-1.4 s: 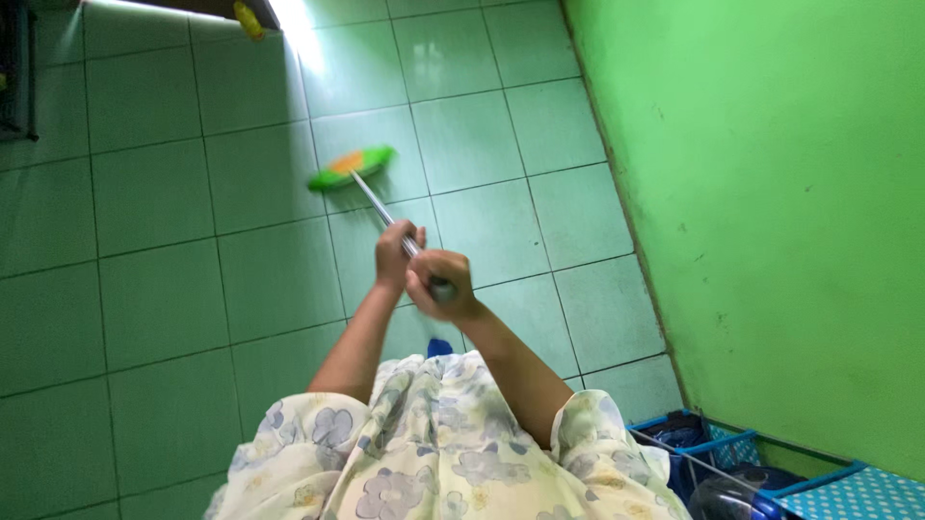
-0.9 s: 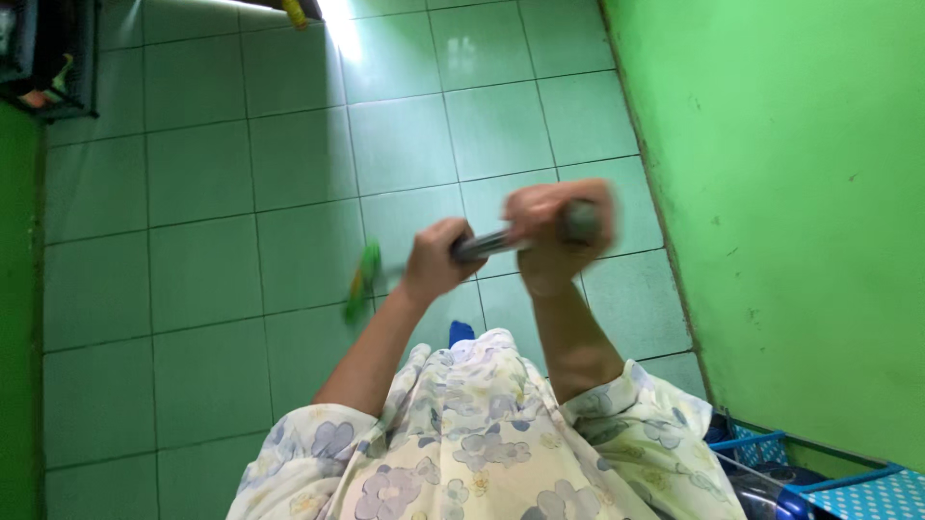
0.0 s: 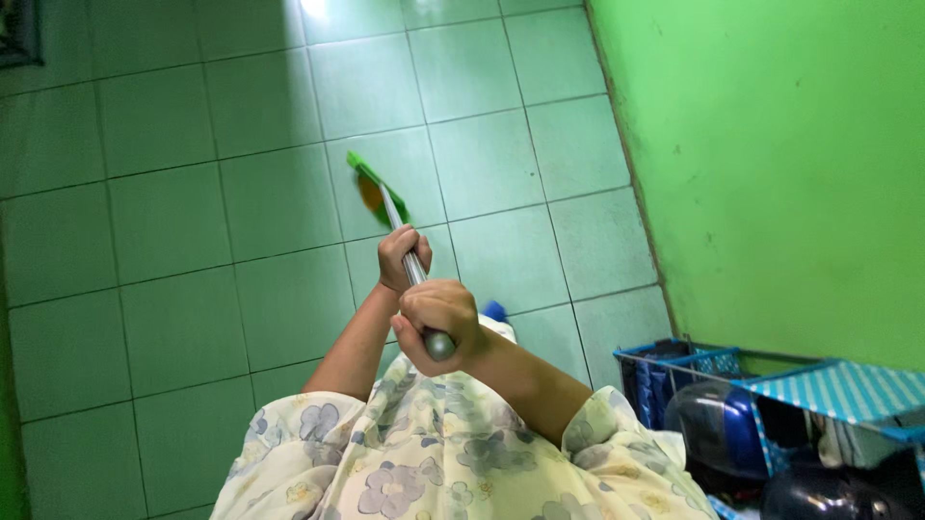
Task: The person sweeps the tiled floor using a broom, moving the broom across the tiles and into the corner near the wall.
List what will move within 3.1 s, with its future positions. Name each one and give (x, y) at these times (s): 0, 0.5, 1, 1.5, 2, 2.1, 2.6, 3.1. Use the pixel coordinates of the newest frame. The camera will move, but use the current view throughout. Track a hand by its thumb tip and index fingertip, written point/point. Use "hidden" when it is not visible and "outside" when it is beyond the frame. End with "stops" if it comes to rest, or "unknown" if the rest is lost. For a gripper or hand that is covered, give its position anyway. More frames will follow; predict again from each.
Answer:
green and orange broom with metal handle: (396, 225) (445, 211) (462, 208) (499, 181) (480, 229) (462, 205) (423, 176) (387, 339)
left hand: (424, 236)/(414, 249) (509, 199)/(488, 210) (481, 208)/(472, 224) (546, 206)/(532, 215) (527, 244)/(510, 245) (473, 215)/(478, 234) (476, 188)/(460, 195) (427, 286)/(413, 295)
right hand: (399, 313)/(429, 329) (587, 227)/(607, 252) (495, 267)/(514, 275) (627, 271)/(656, 297) (543, 258)/(576, 280) (487, 267)/(518, 277) (485, 227)/(517, 253) (413, 219)/(437, 238)

